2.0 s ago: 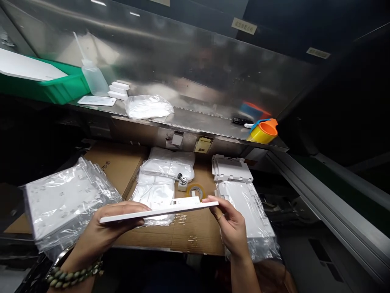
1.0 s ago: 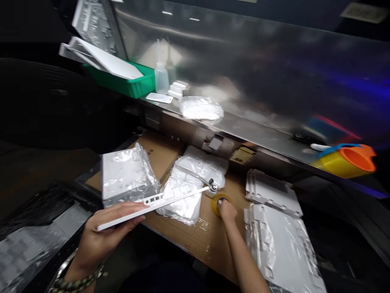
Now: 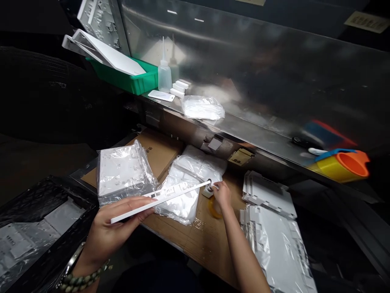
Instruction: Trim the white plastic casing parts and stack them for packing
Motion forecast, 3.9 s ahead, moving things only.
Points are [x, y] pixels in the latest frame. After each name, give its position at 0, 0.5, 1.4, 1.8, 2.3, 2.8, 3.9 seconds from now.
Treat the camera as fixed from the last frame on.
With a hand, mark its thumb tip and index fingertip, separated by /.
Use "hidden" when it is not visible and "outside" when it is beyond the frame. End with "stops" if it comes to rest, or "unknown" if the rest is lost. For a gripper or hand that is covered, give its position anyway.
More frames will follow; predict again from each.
white plastic casing panel: [168, 197] [162, 193] [169, 200] [166, 205] [171, 206] [198, 189] [185, 188]
small white wiping sponge: [213, 186] [211, 186] [190, 192] [205, 187] [240, 178] [256, 197] [182, 217]
left hand: [151, 210]/[155, 204] [147, 210]/[151, 203] [155, 218]/[166, 210] [155, 220]/[167, 214] [153, 223]/[158, 221] [125, 200]/[142, 172] [170, 180]/[184, 173]
right hand: [216, 186]/[214, 185] [214, 186]/[212, 186] [189, 200]/[184, 200] [203, 193]/[199, 194] [246, 179]/[243, 178] [260, 195]/[248, 197] [185, 230]/[182, 219]

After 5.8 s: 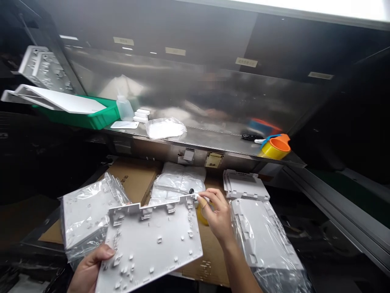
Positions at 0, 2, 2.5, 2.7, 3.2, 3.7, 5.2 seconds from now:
white plastic casing panel: [152, 243] hidden hidden hidden outside outside hidden
small white wiping sponge: [197, 197] [209, 212] stops

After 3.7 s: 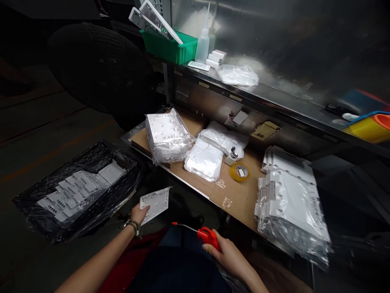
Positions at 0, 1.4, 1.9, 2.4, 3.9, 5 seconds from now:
white plastic casing panel: [155, 204] hidden hidden [241, 196] [205, 178] [244, 198]
red air blow gun: [207, 237] [284, 275] hidden hidden hidden hidden
clear plastic bag: [204, 160] [204, 160] [204, 160] [205, 158] [208, 155] [238, 179]
right hand: [206, 245]/[208, 243] [277, 272]/[280, 274] [246, 236]/[246, 238] [272, 205]/[261, 200] [233, 183]/[224, 182] [263, 222]/[263, 216]

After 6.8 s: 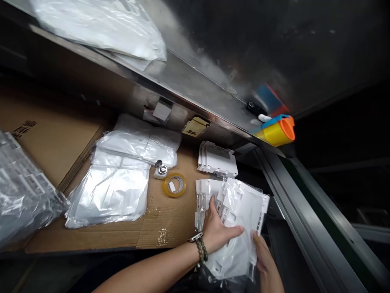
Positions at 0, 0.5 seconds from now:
white plastic casing panel: [238, 226] outside
clear plastic bag: [236, 233] outside
stack of bagged white casings: [235, 232] outside
left hand: [243, 230]/[214, 198] outside
right hand: [251, 228]/[242, 224] outside

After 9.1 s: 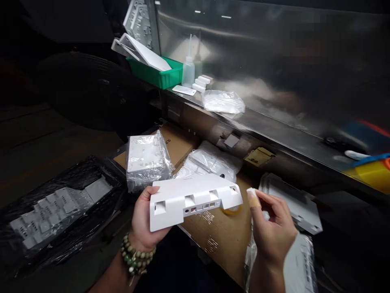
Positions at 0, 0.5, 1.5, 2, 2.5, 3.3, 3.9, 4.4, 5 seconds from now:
small white wiping sponge: [251, 193] [184, 217] [251, 193] [256, 197] [263, 203] [279, 208] [281, 218] [244, 204] [176, 219]
white plastic casing panel: [192, 198] [190, 196] [192, 198] [194, 201] [197, 205] [216, 208] [220, 202] [206, 185] [203, 185]
left hand: [163, 190]/[173, 180] [164, 187]/[178, 175] [142, 179]/[167, 176] [144, 182]/[170, 176] unknown
right hand: [252, 194]/[255, 191] [192, 221]/[191, 213] [255, 194]/[246, 189] [259, 199]/[250, 192] [267, 206]/[260, 199] [286, 209]/[269, 207] [287, 212]/[271, 214] [241, 212]/[242, 201] [188, 230]/[183, 217]

